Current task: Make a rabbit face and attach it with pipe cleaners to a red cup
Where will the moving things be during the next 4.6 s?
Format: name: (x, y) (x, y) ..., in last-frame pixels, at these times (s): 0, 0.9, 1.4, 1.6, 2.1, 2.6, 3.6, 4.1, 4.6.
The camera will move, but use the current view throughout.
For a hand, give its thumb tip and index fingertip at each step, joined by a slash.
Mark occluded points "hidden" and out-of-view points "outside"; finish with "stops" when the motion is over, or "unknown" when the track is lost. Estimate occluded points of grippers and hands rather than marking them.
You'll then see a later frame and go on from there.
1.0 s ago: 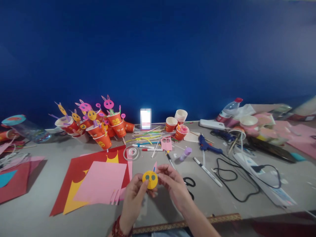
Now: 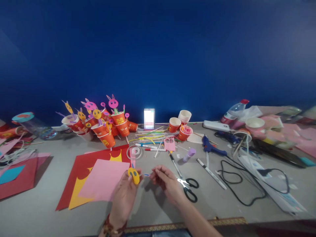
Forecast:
yellow paper rabbit face: (134, 176) (135, 173) (137, 176) (138, 177) (151, 188) (156, 188) (156, 187) (156, 186) (155, 184)
pink and purple paper ear: (147, 175) (146, 174) (151, 172) (152, 170) (157, 171) (156, 175) (157, 175) (156, 173) (155, 171)
left hand: (132, 174)/(135, 170) (132, 171)/(133, 168) (133, 175)/(135, 172) (135, 176)/(137, 175) (148, 183)/(148, 188) (154, 183)/(152, 190) (153, 182)/(151, 189) (154, 181)/(153, 188) (154, 176)/(153, 179)
right hand: (155, 170)/(152, 173) (151, 177)/(149, 175) (152, 178)/(149, 178) (157, 171)/(154, 171) (159, 167)/(153, 167) (159, 172)/(152, 173) (156, 172)/(151, 171) (158, 180)/(149, 167) (158, 179)/(150, 163)

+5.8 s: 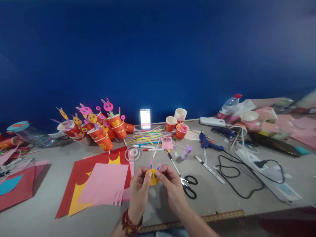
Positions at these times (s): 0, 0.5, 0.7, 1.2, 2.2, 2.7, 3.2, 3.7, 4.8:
yellow paper rabbit face: (153, 177) (152, 177) (152, 177) (149, 176) (149, 176) (150, 176) (145, 175) (145, 174) (151, 176)
pink and purple paper ear: (151, 165) (151, 165) (150, 165) (146, 165) (144, 165) (146, 165) (142, 165) (142, 165) (146, 167)
left hand: (151, 171)/(152, 174) (151, 171)/(151, 173) (150, 171)/(151, 173) (147, 170)/(148, 172) (146, 172)/(145, 172) (142, 173)/(143, 172) (139, 173)/(137, 173) (140, 173)/(137, 170) (148, 171)/(147, 172)
right hand: (156, 172)/(160, 176) (156, 172)/(159, 175) (155, 172)/(159, 175) (152, 172)/(154, 173) (162, 169)/(161, 183) (157, 173)/(157, 180) (160, 169)/(160, 178) (172, 162)/(173, 167) (154, 175)/(157, 183)

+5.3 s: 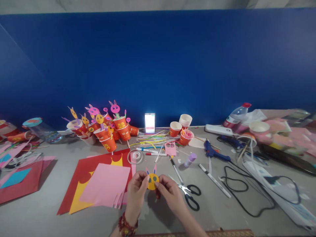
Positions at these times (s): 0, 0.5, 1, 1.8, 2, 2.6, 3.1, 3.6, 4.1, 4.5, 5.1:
yellow paper rabbit face: (153, 182) (153, 181) (153, 181) (153, 180) (153, 180) (153, 181) (152, 182) (160, 177) (157, 182) (151, 181) (151, 184)
pink and purple paper ear: (148, 171) (147, 170) (147, 170) (149, 168) (149, 168) (147, 172) (147, 171) (157, 167) (153, 169) (148, 170) (148, 174)
left hand: (150, 175)/(148, 178) (150, 175)/(148, 178) (150, 175)/(148, 179) (145, 174)/(147, 172) (145, 174)/(146, 171) (148, 175)/(145, 171) (146, 175)/(144, 170) (144, 173)/(143, 176) (149, 181)/(147, 176) (146, 181)/(145, 180) (143, 184)/(145, 180)
right hand: (156, 181)/(159, 189) (156, 181)/(159, 190) (156, 181)/(159, 189) (157, 180)/(159, 187) (157, 180)/(159, 187) (155, 182)/(158, 190) (155, 182)/(158, 190) (163, 179)/(164, 185) (161, 182)/(162, 188) (164, 186)/(165, 193) (181, 190)/(183, 195)

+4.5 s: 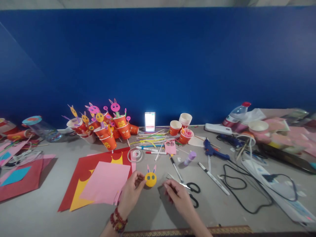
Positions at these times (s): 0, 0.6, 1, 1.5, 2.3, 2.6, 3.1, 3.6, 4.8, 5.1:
white marker with black tip: (213, 178) (213, 178) (214, 178) (178, 194) (195, 202) (176, 187) (166, 180) (166, 176) stops
left hand: (146, 179)/(145, 178) (143, 182)/(145, 178) (144, 184)/(142, 193) (161, 202)/(163, 185) (151, 215)/outside (147, 208)/(150, 202) (150, 204)/(150, 198) (153, 207)/(150, 198) stops
right hand: (164, 183)/(165, 191) (181, 187)/(182, 193) (215, 180)/(216, 180) (192, 202)/(188, 198) (186, 190)/(184, 203) (168, 179)/(170, 186) (158, 179)/(159, 181) (161, 177)/(162, 179) (159, 179)/(159, 183) (159, 179)/(159, 182)

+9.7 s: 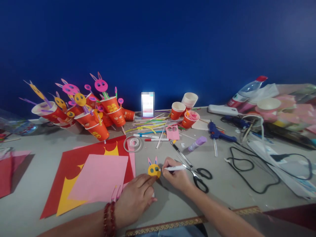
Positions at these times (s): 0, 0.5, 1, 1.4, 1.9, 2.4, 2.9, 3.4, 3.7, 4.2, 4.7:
white marker with black tip: (173, 169) (173, 168) (172, 169) (172, 169) (173, 168) (173, 168) (173, 168) (176, 167) (172, 165) (166, 169) (166, 169)
right hand: (164, 169)/(165, 172) (165, 169)/(165, 172) (164, 169)/(165, 173) (164, 170)/(164, 173) (165, 169)/(165, 173) (164, 169)/(165, 172) (165, 168)/(165, 172) (166, 166)/(167, 169) (162, 167)/(164, 170) (158, 171)/(159, 173) (158, 171)/(158, 174)

